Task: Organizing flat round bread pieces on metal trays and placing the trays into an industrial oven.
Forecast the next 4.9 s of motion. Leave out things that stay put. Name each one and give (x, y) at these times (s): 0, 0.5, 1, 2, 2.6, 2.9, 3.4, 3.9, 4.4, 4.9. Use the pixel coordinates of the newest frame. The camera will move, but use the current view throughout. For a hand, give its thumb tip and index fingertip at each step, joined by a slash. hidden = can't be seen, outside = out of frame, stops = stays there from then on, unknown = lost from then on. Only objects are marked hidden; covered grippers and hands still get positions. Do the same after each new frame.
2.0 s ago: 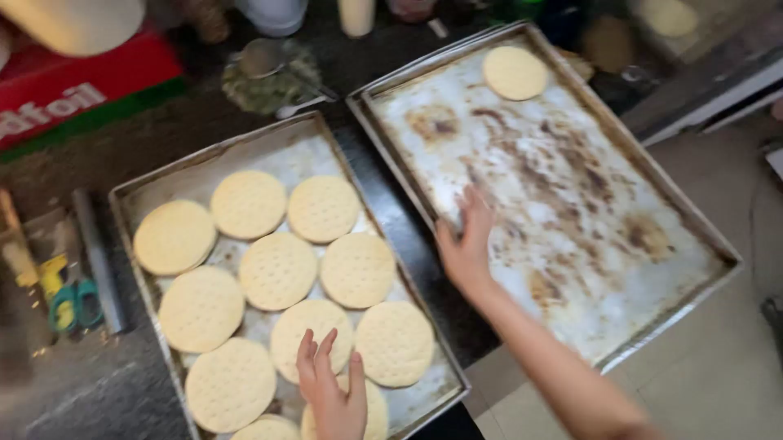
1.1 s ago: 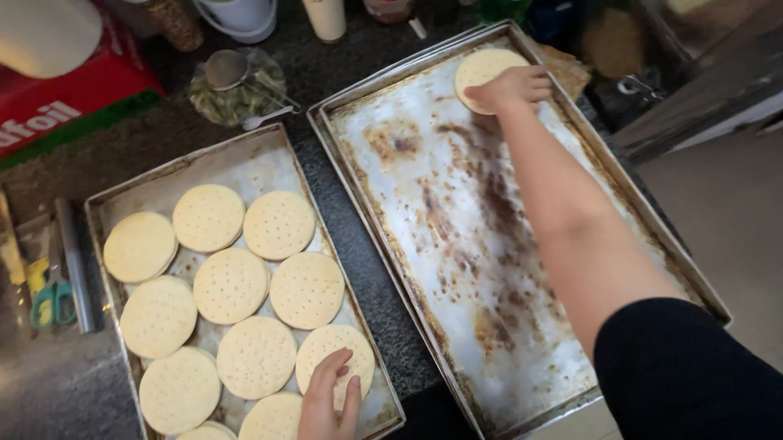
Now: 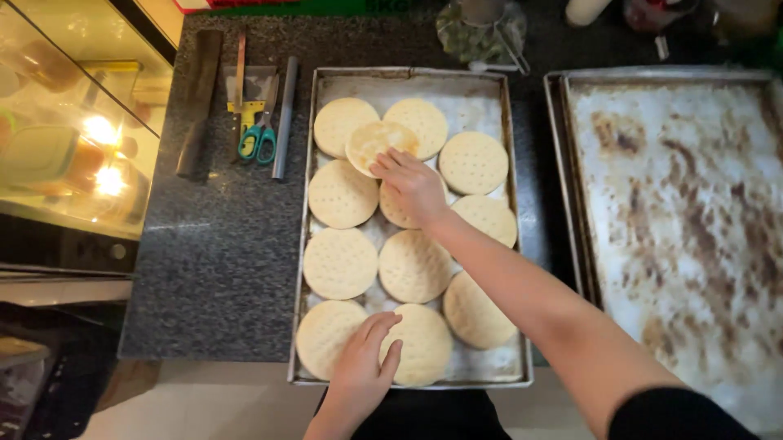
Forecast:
left hand: (399, 346)/(396, 319) (383, 378)/(395, 355) outside outside outside outside outside outside outside outside/(760, 410)
right hand: (385, 181)/(375, 166) (386, 281)/(385, 271) outside outside outside outside outside outside outside outside

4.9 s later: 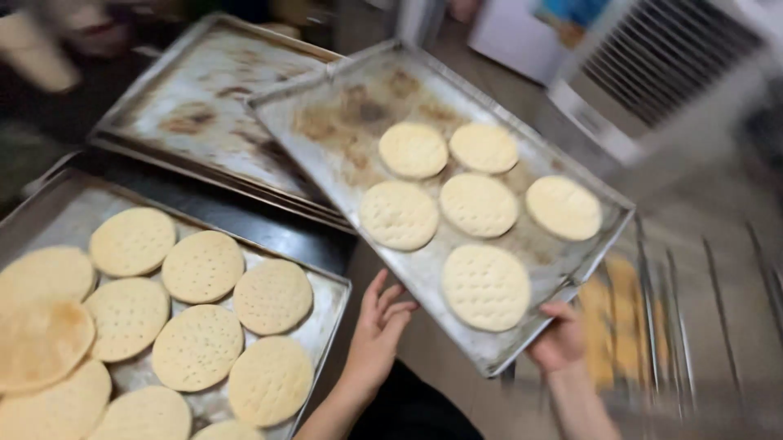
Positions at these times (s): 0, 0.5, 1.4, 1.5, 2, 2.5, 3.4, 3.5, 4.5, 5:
metal baking tray: (443, 196) (296, 147) stops
round flatbread: (486, 287) (368, 208) (312, 249) (281, 284) (241, 326) (234, 341) (231, 380) (232, 379) outside outside
round flatbread: (399, 215) (278, 182) (282, 197) stops
round flatbread: (478, 204) (343, 153) (344, 167) stops
round flatbread: (564, 208) (407, 134) (408, 147) stops
round flatbread: (414, 149) (271, 127) (273, 134) stops
round flatbread: (483, 148) (332, 105) (326, 109) stops
left hand: (407, 318)/(386, 276) (329, 266)/(290, 248) (300, 282)/(317, 273) (274, 280)/(304, 267) (232, 334)/(229, 322) (220, 355)/(214, 346) (215, 392)/(214, 379) (216, 391)/(216, 376) outside (60, 362)/outside
right hand: (545, 311)/(529, 273) (412, 209)/(403, 205) (347, 254)/(338, 238) (314, 302)/(305, 287) (279, 199)/(274, 179) (272, 218)/(279, 161) (279, 177)/(270, 155) (269, 174)/(258, 150) (235, 355)/(223, 348) (226, 365)/(214, 350)

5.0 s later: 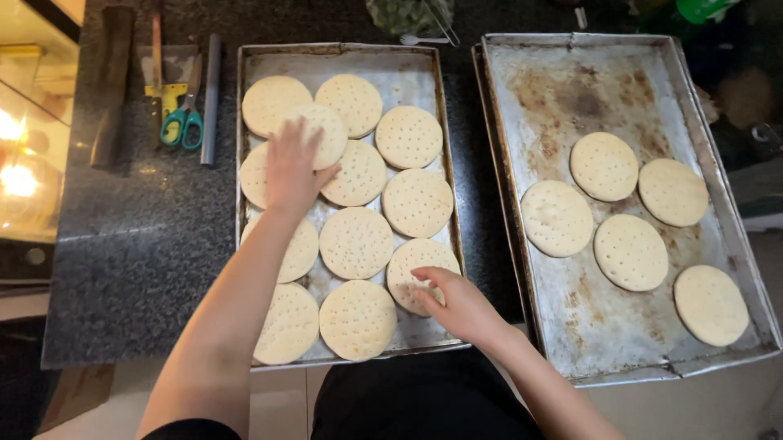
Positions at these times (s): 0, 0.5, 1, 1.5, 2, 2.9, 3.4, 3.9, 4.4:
round flatbread: (311, 136) (316, 126) (379, 146) (388, 156) stops
round flatbread: (557, 218) (557, 218) (557, 218) (557, 218) (547, 220) (559, 220) (558, 219) (557, 215) (573, 213)
left hand: (338, 171)/(325, 132) (340, 159)/(291, 98) (347, 138)/(383, 126) (486, 196)/(488, 184) (529, 184)/(520, 178) (531, 194)/(529, 180) (532, 196)/(530, 178) (538, 194)/(535, 184) (534, 201)/(540, 184)
right hand: (415, 294)/(414, 273) (422, 298)/(422, 279) (424, 298)/(423, 278) (523, 266)/(514, 258) (574, 265)/(548, 259) (541, 248)/(564, 213) (529, 242)/(546, 214) (527, 237)/(545, 207) (540, 230)/(541, 208)

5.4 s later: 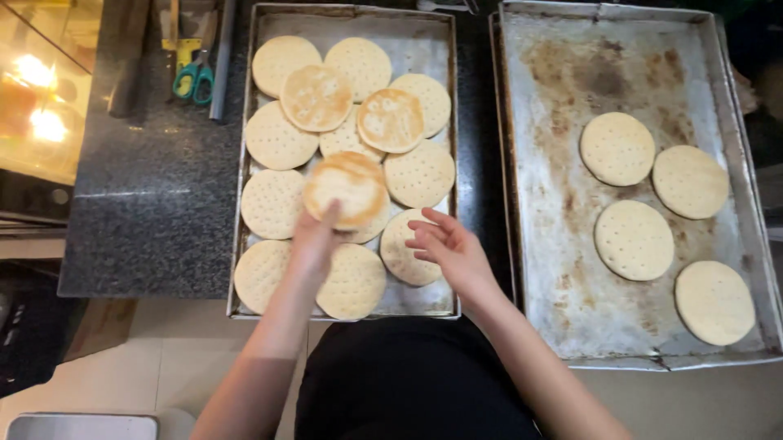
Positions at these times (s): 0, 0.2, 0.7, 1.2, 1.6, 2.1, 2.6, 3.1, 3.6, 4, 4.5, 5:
round flatbread: (346, 191) (312, 173) stops
round flatbread: (634, 240) (634, 240) (634, 240) (633, 243) (613, 238) (404, 200) (386, 181) (397, 199) (394, 203) (397, 194) stops
round flatbread: (714, 302) (714, 302) (714, 302) (714, 302) (714, 302) (714, 302) (714, 302) (714, 302) (716, 309) (703, 306) (705, 298) (698, 298)
left hand: (340, 204)/(341, 195) (305, 184)/(294, 176) (345, 189)/(330, 158) (414, 210)/(401, 173) (491, 273)/(495, 248) (387, 209)/(388, 199) (381, 201)/(375, 184) (416, 229)/(414, 196) (426, 216)/(419, 182) (545, 254)/(553, 227) (643, 288)/(648, 275) (668, 289)/(660, 269)
right hand: (422, 231)/(423, 210) (406, 249)/(402, 229) (441, 248)/(437, 232) (603, 234)/(691, 215) (601, 232)/(659, 214) (456, 211)/(467, 185) (446, 237)/(448, 218) (500, 228)/(496, 216) (691, 289)/outside (683, 288)/(750, 329) (704, 277)/(745, 300) (721, 280)/(730, 296)

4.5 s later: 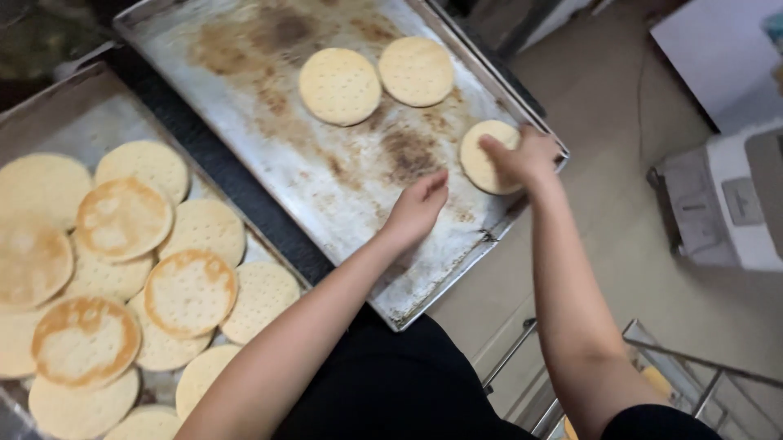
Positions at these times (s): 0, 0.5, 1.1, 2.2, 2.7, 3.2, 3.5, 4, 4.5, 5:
round flatbread: (494, 156) (491, 161) (490, 162) (490, 164) (491, 161) (488, 165) (487, 174) (423, 164) (249, 258) (197, 327)
left hand: (445, 191)/(445, 174) (464, 175)/(453, 158) (469, 167)/(473, 159) (498, 138)/(486, 135) (496, 140)/(497, 129) (493, 146)/(492, 130) (486, 143)/(481, 131) (395, 159)/(411, 164) (223, 270)/(219, 251) (172, 348)/(171, 327)
right hand: (482, 142)/(521, 134) (491, 136)/(511, 138) (502, 134)/(506, 142) (495, 167)/(533, 145) (503, 153)/(522, 132) (495, 143)/(505, 123) (495, 151)/(519, 128) (431, 179)/(434, 153) (324, 102)/(336, 28) (313, 93)/(318, 45)

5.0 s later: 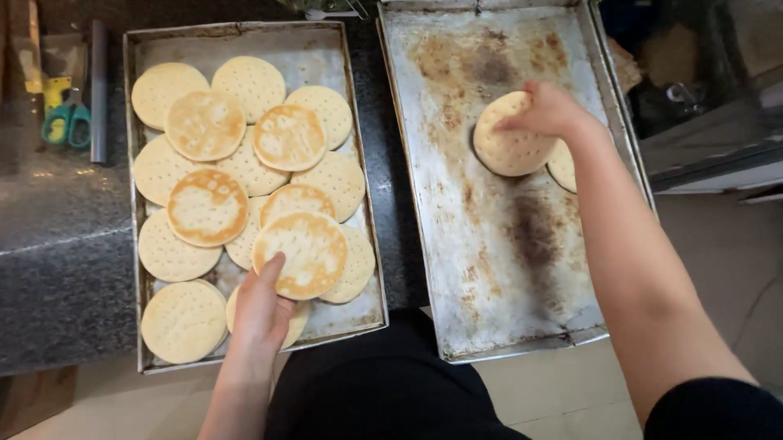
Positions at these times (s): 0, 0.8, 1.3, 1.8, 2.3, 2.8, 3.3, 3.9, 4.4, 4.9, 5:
round flatbread: (300, 254) (144, 195) (197, 213) (209, 203) (197, 211) (197, 211) (197, 211) (197, 211) (197, 211) hidden hidden
round flatbread: (514, 134) (306, 220) (307, 225) (305, 223) (288, 227) (288, 227) (288, 227) (288, 227) (288, 227) hidden hidden
round flatbread: (568, 165) (568, 165) (568, 165) (568, 165) (568, 165) (569, 163) (335, 131) (259, 142) (249, 151) hidden hidden
left hand: (278, 257)/(282, 241) (144, 222)/(124, 195) (240, 237)/(189, 185) (248, 234)/(193, 171) (251, 215)/(192, 168) (365, 266)/(360, 226) (308, 271)/(298, 237) (179, 327)/(164, 300) (282, 304)/(300, 283) outside outside
right hand: (500, 137)/(527, 102) (326, 203)/(326, 201) (327, 208)/(341, 199) (327, 207)/(341, 198) (532, 151)/(541, 142) (540, 162)/(627, 150) (361, 123)/(367, 111) (296, 128)/(313, 116) (339, 261)/(329, 254) outside outside

